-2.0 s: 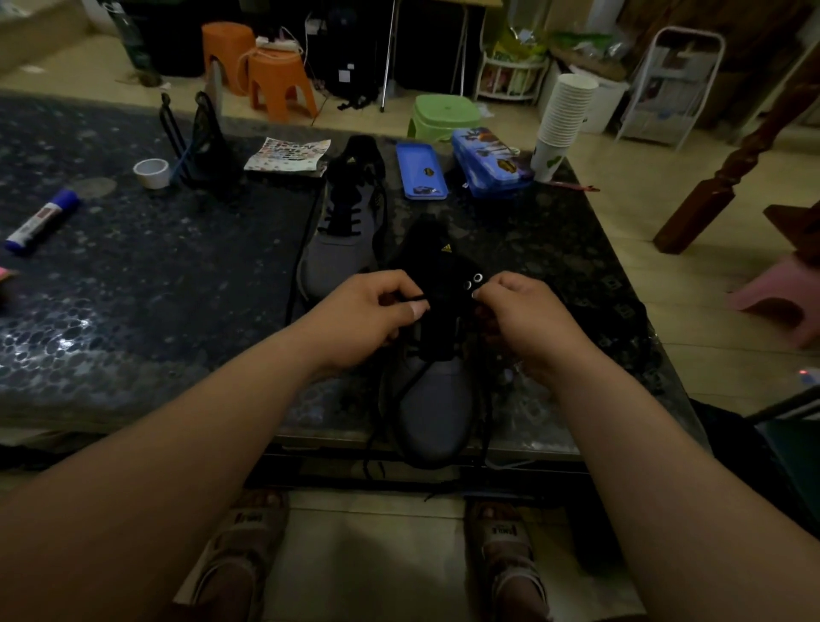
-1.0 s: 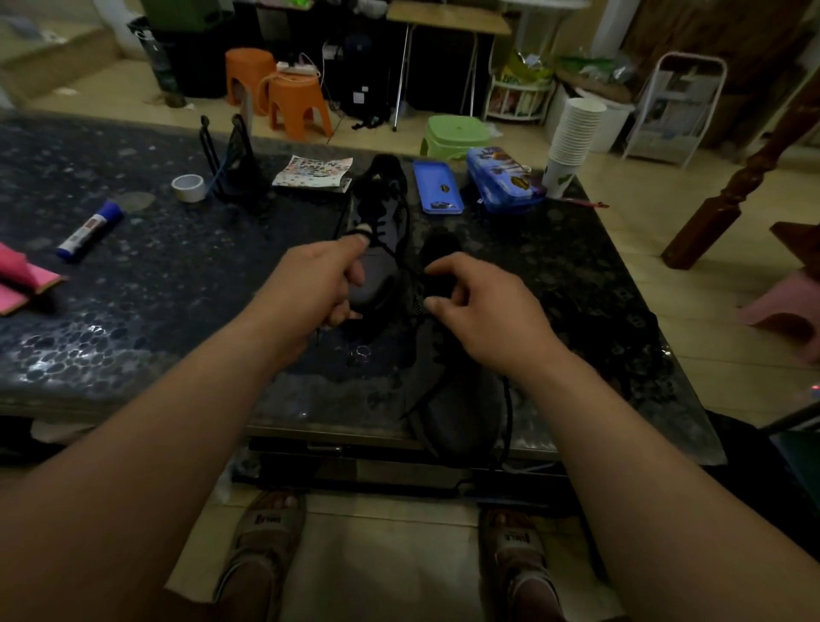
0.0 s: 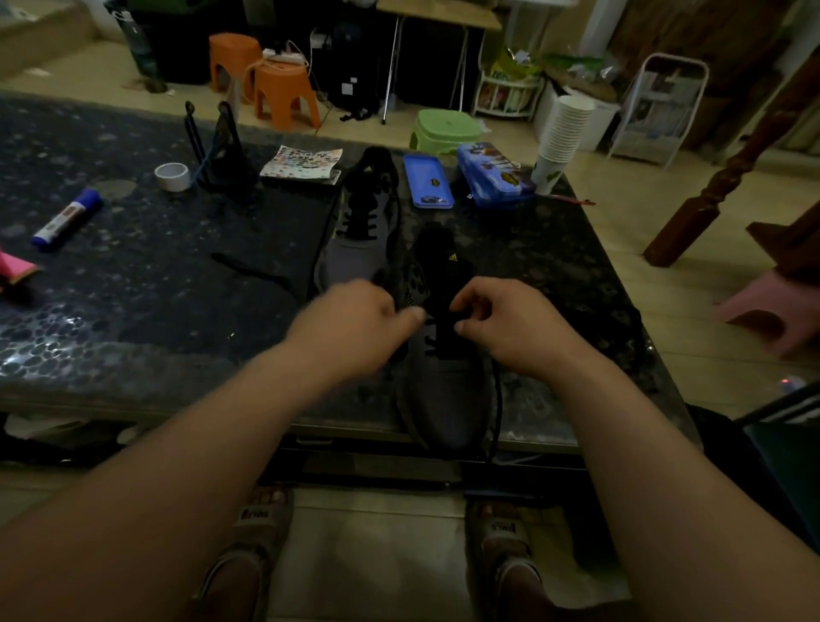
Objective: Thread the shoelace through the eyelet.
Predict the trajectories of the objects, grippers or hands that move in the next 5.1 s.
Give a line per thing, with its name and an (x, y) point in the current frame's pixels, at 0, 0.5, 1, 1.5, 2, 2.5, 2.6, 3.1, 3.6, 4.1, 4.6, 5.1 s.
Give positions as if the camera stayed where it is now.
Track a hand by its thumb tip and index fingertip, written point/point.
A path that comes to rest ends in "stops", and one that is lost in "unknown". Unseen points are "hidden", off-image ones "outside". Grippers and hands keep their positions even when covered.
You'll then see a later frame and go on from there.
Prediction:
grey and black sneaker: (441, 344) (448, 343) (444, 347) (446, 345) (448, 344) (453, 341) (460, 342) (458, 343) (449, 332) (456, 332) stops
black shoelace: (436, 328) (445, 328) (438, 327) (454, 319) (494, 284) (496, 283) (494, 288) (490, 305) (487, 312) (491, 321) stops
left hand: (418, 313)/(380, 336) (434, 329)/(414, 332) (441, 343)/(410, 328) (445, 337)/(408, 317) (445, 337)/(407, 307) (467, 280)/(462, 286) (493, 257)/(492, 275) (456, 339)/(420, 250) (431, 324)/(440, 251) (449, 318)/(430, 280) (435, 245)/(429, 263) (456, 317)/(453, 300)
right hand: (458, 324)/(453, 309) (467, 322)/(462, 319) (442, 328)/(440, 318) (462, 300)/(476, 297) (602, 214)/(619, 205) (574, 257)/(578, 237) (519, 283)/(519, 258) (477, 278)/(477, 300) (480, 290)/(477, 304) (500, 296)/(492, 312) (481, 309)/(489, 330) (494, 286)/(507, 303)

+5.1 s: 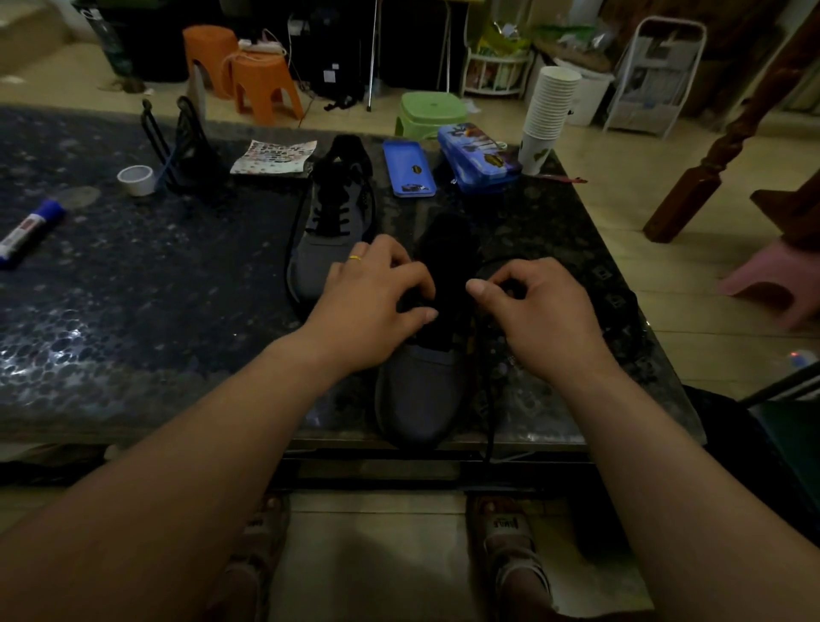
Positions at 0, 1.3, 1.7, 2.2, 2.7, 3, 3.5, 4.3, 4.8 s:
black shoelace: (466, 318) (440, 314) (450, 311) (457, 311) (441, 307) (436, 302) (419, 313) (404, 317) (424, 311)
left hand: (432, 316)/(428, 298) (433, 323)/(414, 315) (405, 303)/(421, 287) (430, 313)/(423, 291) (444, 312)/(435, 309) (446, 287)/(427, 311) (422, 283)/(425, 301) (392, 315)/(378, 369) (414, 299)/(405, 305)
right hand: (470, 280)/(486, 298) (444, 314)/(441, 288) (459, 291)/(463, 300) (460, 299)/(457, 306) (457, 300)/(442, 303) (490, 290)/(485, 260) (488, 289)/(470, 274) (465, 286)/(475, 301) (460, 299)/(457, 307)

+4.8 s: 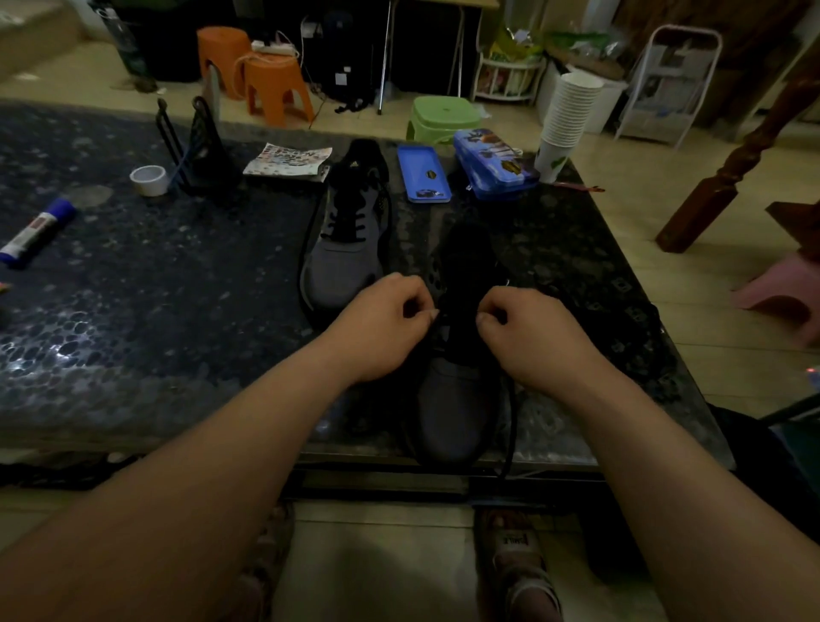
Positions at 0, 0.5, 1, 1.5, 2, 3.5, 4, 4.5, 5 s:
black shoelace: (443, 323) (423, 304) (447, 336) (443, 324) (436, 313) (467, 335) (467, 335) (472, 342) (467, 352)
left hand: (433, 310)/(424, 316) (288, 238)/(287, 255) (448, 310)/(431, 337) (411, 333)/(422, 330) (412, 250)/(397, 284) (435, 296)/(442, 280) (471, 319)/(484, 283) (480, 324)/(483, 315) (466, 319)/(455, 316)
right hand: (482, 311)/(478, 320) (491, 307)/(486, 300) (490, 314)/(478, 297) (457, 323)/(447, 303) (482, 287)/(462, 308) (508, 298)/(506, 312) (507, 292)/(504, 309) (505, 288)/(497, 299) (492, 290)/(486, 307)

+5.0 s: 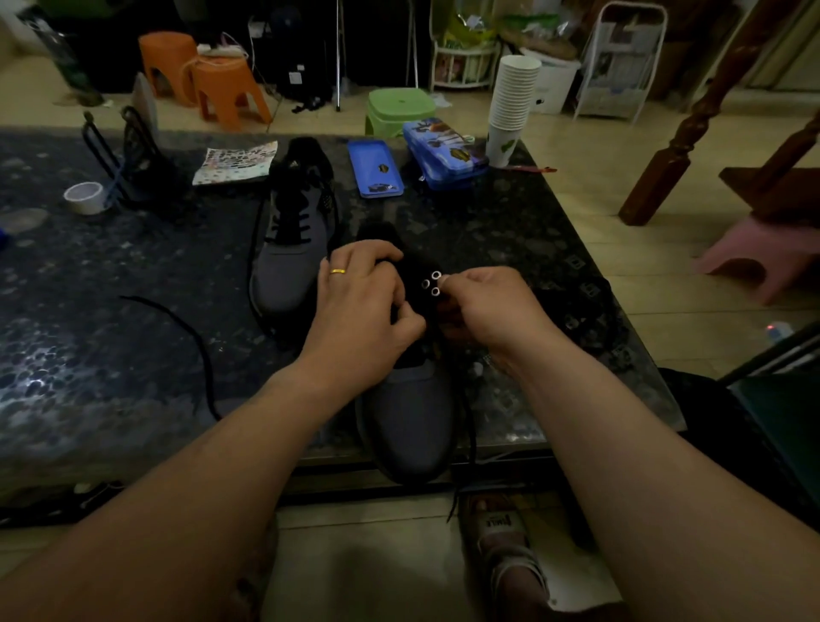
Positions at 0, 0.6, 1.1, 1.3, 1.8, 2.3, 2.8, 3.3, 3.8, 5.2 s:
grey and black sneaker: (402, 354) (409, 354) (407, 357) (408, 351) (401, 354) (404, 354) (382, 348) (371, 346) (372, 346) (371, 338)
black shoelace: (410, 344) (414, 337) (408, 332) (378, 301) (352, 342) (400, 336) (385, 335) (351, 314) (345, 306) (368, 330)
left hand: (410, 311)/(399, 309) (420, 342)/(405, 323) (426, 295)/(420, 302) (349, 217)/(346, 211) (262, 268)/(234, 317) (393, 293)/(388, 289) (394, 326)/(391, 302) (321, 278)/(317, 278) (298, 269)/(295, 285) (366, 353)/(328, 340)
right hand: (438, 280)/(433, 297) (435, 275)/(443, 308) (437, 275)/(445, 306) (441, 273)/(447, 307) (445, 305)/(438, 300) (423, 306)/(433, 314) (419, 314)/(420, 334) (390, 335)/(413, 319) (390, 329)/(386, 326) (426, 334)/(424, 331)

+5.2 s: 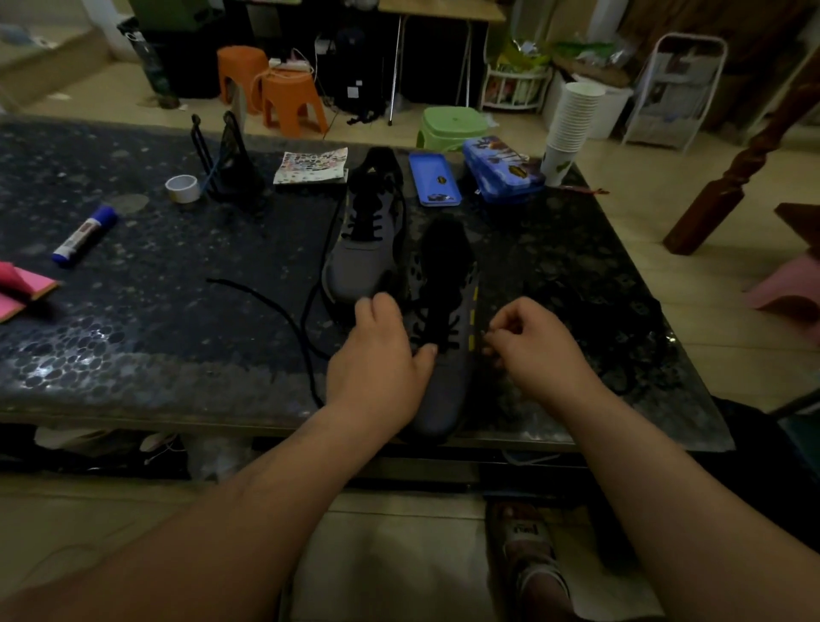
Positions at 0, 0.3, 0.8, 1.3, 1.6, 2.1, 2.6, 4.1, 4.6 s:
black shoelace: (436, 321) (449, 324) (448, 318) (445, 319) (447, 318) (445, 327) (439, 321) (449, 325) (460, 328)
left hand: (432, 341)/(399, 327) (446, 323)/(439, 324) (443, 307)/(443, 308) (464, 305)/(457, 310) (456, 294)/(454, 308) (456, 317)/(442, 323) (449, 310)/(436, 319) (446, 348)/(409, 342) (451, 346)/(409, 324)
right hand: (485, 331)/(485, 327) (462, 279)/(452, 257) (480, 289)/(488, 277) (495, 283)/(474, 249) (491, 289)/(475, 252) (482, 321)/(469, 318) (461, 312)/(448, 330) (453, 298)/(465, 337) (490, 311)/(501, 353)

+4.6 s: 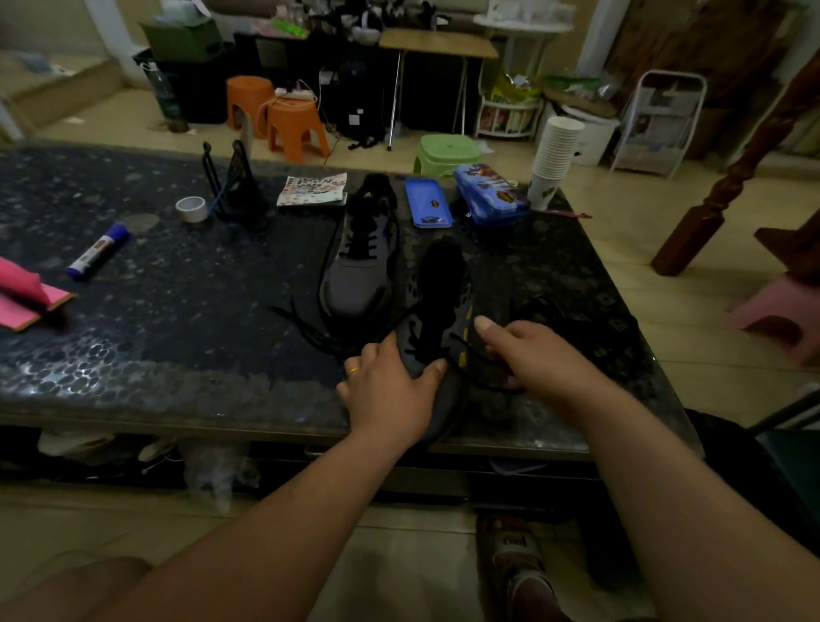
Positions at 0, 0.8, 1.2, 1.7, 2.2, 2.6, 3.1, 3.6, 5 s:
black shoelace: (446, 339) (441, 340) (461, 332) (465, 374) (427, 334) (428, 337) (429, 335) (433, 333) (422, 344)
left hand: (438, 355)/(400, 336) (437, 353)/(400, 343) (436, 353)/(396, 341) (437, 352)/(395, 341) (417, 314)/(405, 327) (398, 329)/(399, 333) (406, 321)/(394, 329) (423, 325)/(410, 333) (408, 318)/(390, 334)
right hand: (472, 323)/(483, 363) (454, 338)/(477, 356) (504, 284)/(503, 294) (567, 258)/(584, 277) (463, 329)/(443, 321) (477, 316)/(464, 316) (473, 303)/(477, 321) (476, 298)/(473, 321) (477, 293)/(477, 324)

